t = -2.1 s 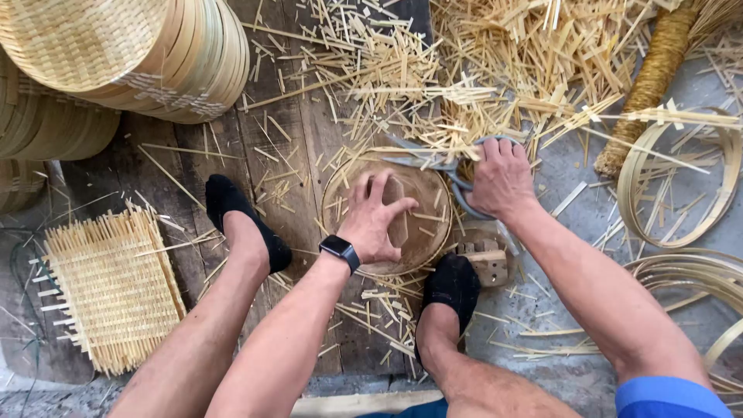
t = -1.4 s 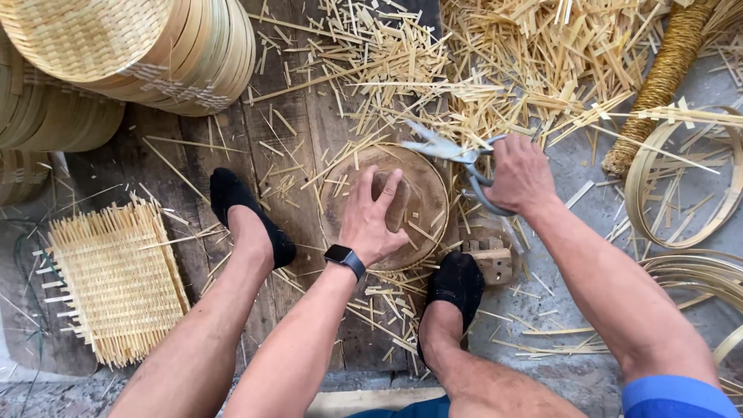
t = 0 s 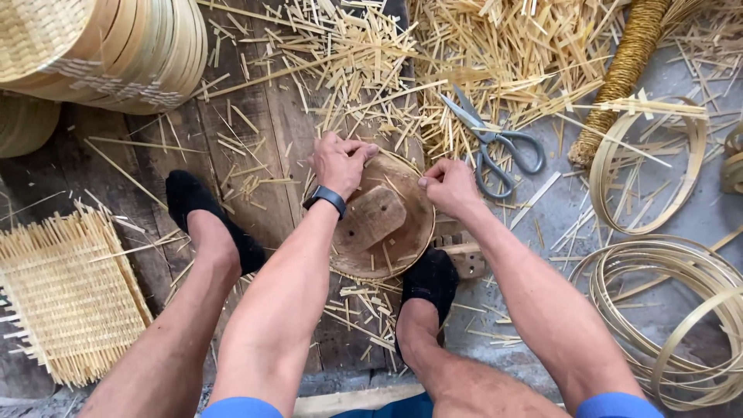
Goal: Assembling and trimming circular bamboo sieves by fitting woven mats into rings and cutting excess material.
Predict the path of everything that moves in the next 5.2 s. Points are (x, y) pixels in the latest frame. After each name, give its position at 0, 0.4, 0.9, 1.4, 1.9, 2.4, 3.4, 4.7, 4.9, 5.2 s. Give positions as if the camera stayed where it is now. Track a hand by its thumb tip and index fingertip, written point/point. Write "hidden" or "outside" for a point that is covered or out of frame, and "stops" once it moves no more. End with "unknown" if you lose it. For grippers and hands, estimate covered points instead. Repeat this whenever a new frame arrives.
round wooden mold with handle: (371, 216) (367, 214) (359, 176) (366, 183) (402, 243) (408, 241) hidden (330, 232) stops
round woven bamboo sieve: (371, 218) (369, 214) (365, 176) (371, 180) (403, 198) (358, 190) (341, 168) outside outside outside
left hand: (376, 151)/(367, 150) (313, 194)/(309, 189) (310, 209)/(320, 206) (343, 229)/(348, 227) (379, 240)/(364, 199) (333, 193)/(340, 163) (289, 224)/(282, 210) (55, 97)/(65, 71) outside (153, 289)/(121, 287)
right hand: (422, 181)/(427, 182) (425, 201)/(430, 199) (417, 203)/(415, 204) (420, 209)/(417, 211) (423, 206)/(407, 190) (452, 213)/(428, 203) (382, 251)/(380, 242) (404, 276)/(400, 268) stops

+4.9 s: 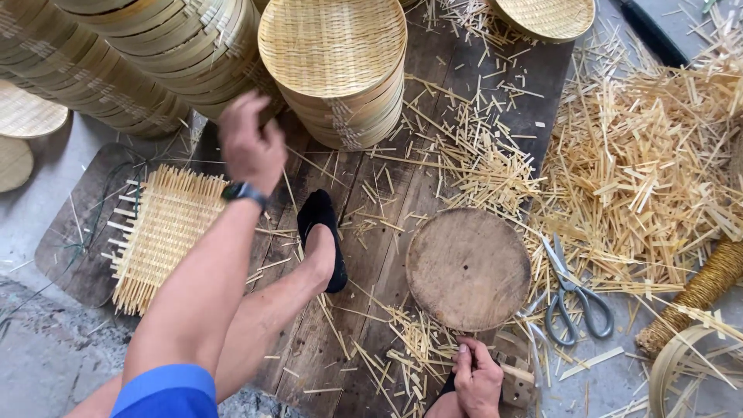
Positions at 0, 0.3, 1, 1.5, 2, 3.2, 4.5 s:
square woven bamboo mat: (165, 236) (174, 245) (183, 234) (206, 229) (209, 236) (487, 254) (479, 250)
thin bamboo ring: (700, 375) (700, 375) (700, 375) (700, 375) (700, 375) (700, 375) (734, 363)
left hand: (270, 121)/(262, 99) (237, 261)/(214, 247) (210, 243)/(199, 227) (264, 254)/(211, 236) (274, 245)/(271, 225) (433, 235)/(415, 215) (449, 311)/(444, 319)
right hand: (464, 347)/(461, 339) (460, 348)/(458, 341) (464, 343)/(461, 336) (466, 342)/(464, 336) (473, 330)/(469, 325) (532, 285)/(534, 283) (683, 381)/(690, 383)

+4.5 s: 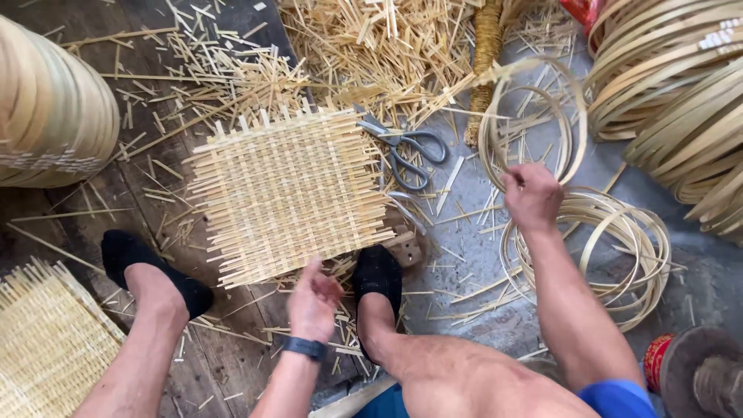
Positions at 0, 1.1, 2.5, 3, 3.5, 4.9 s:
thin bamboo ring: (534, 124) (376, 291) (308, 215) (302, 189) (304, 189) (308, 193)
left hand: (311, 263)/(315, 270) (186, 205)/(254, 270) (167, 195)/(180, 215) (225, 208)/(219, 204) (235, 211)/(225, 209) (275, 138)/(265, 119)
right hand: (503, 173)/(507, 172) (247, 301)/(224, 285) (336, 161)/(325, 181) (351, 169)/(356, 165) (355, 175)/(360, 163) (290, 283)/(270, 223)

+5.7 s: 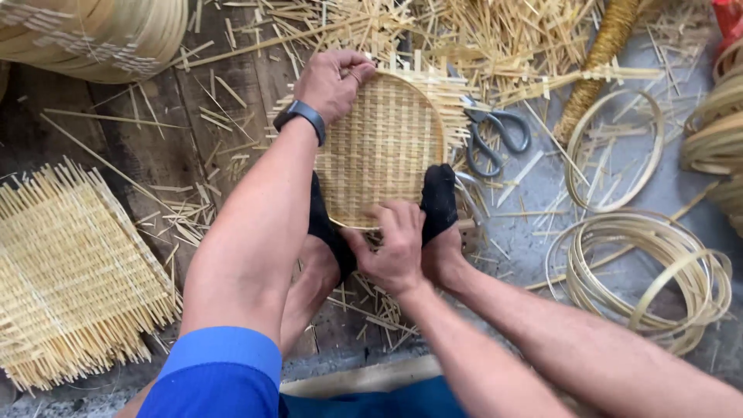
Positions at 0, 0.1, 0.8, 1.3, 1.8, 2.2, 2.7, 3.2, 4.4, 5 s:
grey metal scissors: (482, 118) (482, 118) (482, 118) (482, 118) (482, 118) (482, 118) (482, 118) (482, 118) (479, 107) (527, 162)
round wooden mold with handle: hidden hidden hidden hidden hidden hidden hidden hidden (363, 151) (355, 167)
square woven bamboo mat: (377, 145) (379, 146) (376, 138) (380, 135) (378, 148) (370, 151) (365, 134) (369, 143) (365, 150) (355, 163)
thin bamboo ring: (377, 149) (379, 149) (376, 140) (379, 140) (376, 154) (371, 154) (365, 136) (369, 149) hidden hidden
pale plastic tie: (467, 186) (467, 186) (467, 186) (467, 186) (467, 186) (467, 186) (467, 186) (467, 186) (467, 186) (468, 156)
left hand: (371, 67)/(368, 65) (371, 66)/(367, 67) (363, 57)/(363, 52) (362, 58)/(365, 59) (360, 75)/(367, 76) (367, 68)/(356, 88) (369, 41)/(347, 79) (310, 68)/(288, 64) (369, 202)/(351, 159) (365, 191)/(373, 135)
right hand: (346, 232)/(368, 208) (372, 229)/(374, 236) (377, 217)/(375, 239) (340, 222)/(341, 173) (361, 166)/(355, 147) (390, 77)/(388, 79) (417, 57)/(415, 86) (357, 50)/(370, 74) (485, 135)/(510, 114) (519, 180)/(525, 178)

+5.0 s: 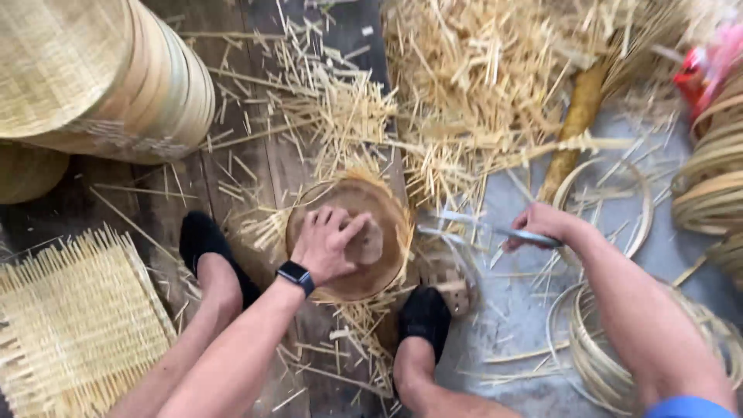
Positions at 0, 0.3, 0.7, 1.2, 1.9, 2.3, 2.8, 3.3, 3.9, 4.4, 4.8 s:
grey metal scissors: (511, 233) (527, 165) (469, 211) (454, 230) (425, 217) (429, 212) (419, 204) (415, 209) (416, 203) (418, 209) (412, 204)
round wooden mold with handle: (348, 238) (342, 243) (348, 238) (340, 235) (342, 235) (343, 240) (348, 243) (349, 245) (337, 240) stops
square woven bamboo mat: (346, 237) (342, 243) (351, 237) (342, 233) (345, 234) (345, 240) (348, 245) (348, 246) (337, 241) stops
pale plastic tie: (453, 229) (503, 137) (481, 153) stops
left hand: (358, 260)/(364, 211) (381, 264)/(351, 200) (383, 248)/(356, 200) (371, 246)/(354, 198) (364, 256)/(365, 202) (365, 264)/(368, 204) (356, 276)/(387, 227) (369, 274)/(365, 222) (370, 266)/(355, 224) (362, 288)/(362, 234) (371, 257)/(318, 203)
right hand: (509, 247)/(515, 245) (510, 176)/(538, 192) (441, 240)/(450, 244) (428, 257)/(436, 263) (428, 241)/(449, 220) (434, 223)/(450, 213) (427, 219)/(444, 202) (423, 224)/(446, 208) (438, 216)/(444, 202) (434, 218)/(443, 209) (426, 219)/(440, 203)

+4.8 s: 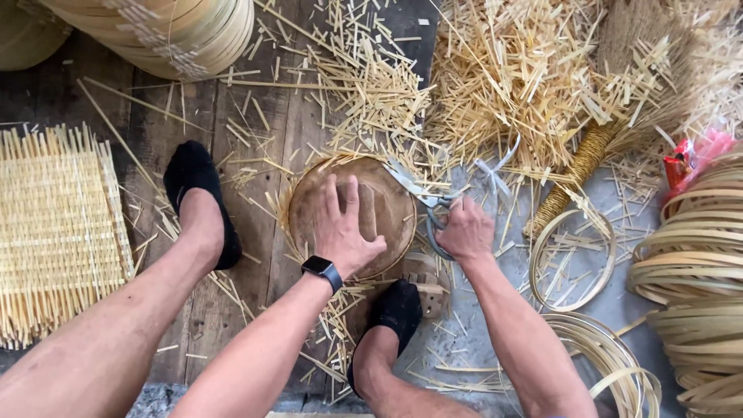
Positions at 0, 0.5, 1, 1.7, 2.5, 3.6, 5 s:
grey metal scissors: (430, 201) (431, 202) (444, 205) (435, 196) (447, 200) (489, 195) (492, 197)
round wooden mold with handle: (353, 217) (352, 216) (359, 214) (365, 217) (360, 219) (362, 224) (369, 223)
square woven bamboo mat: (352, 217) (352, 216) (359, 214) (365, 217) (360, 219) (362, 224) (369, 223)
left hand: (383, 239)/(350, 171) (372, 238)/(356, 170) (364, 243)/(378, 176) (366, 250)/(399, 197) (376, 263)/(386, 211) (387, 244)/(390, 191) (364, 157)/(357, 149)
right hand: (440, 219)/(458, 207) (453, 215)/(460, 213) (460, 216)/(468, 214) (442, 211)/(464, 201) (450, 216)/(470, 203) (474, 221)/(506, 211) (422, 232)/(428, 227)

